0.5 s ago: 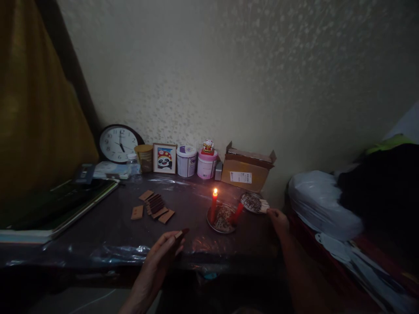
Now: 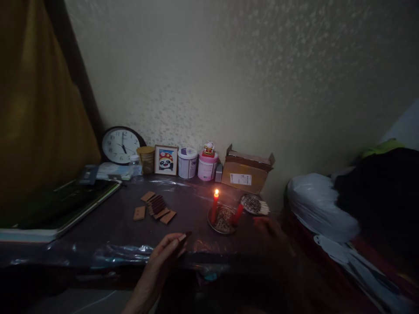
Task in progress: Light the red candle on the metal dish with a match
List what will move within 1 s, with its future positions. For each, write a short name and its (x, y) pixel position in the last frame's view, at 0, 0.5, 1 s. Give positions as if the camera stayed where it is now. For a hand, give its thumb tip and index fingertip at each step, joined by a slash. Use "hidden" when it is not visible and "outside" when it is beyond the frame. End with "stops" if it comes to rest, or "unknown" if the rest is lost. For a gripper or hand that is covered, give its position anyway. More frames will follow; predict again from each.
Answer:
small brown matchbox: (186, 236) (183, 252) (188, 258)
left hand: (177, 239)/(181, 237) (181, 258)/(183, 249) (186, 265)/(186, 253)
right hand: (257, 220)/(255, 221) (189, 259)/(188, 252) (189, 265)/(189, 255)

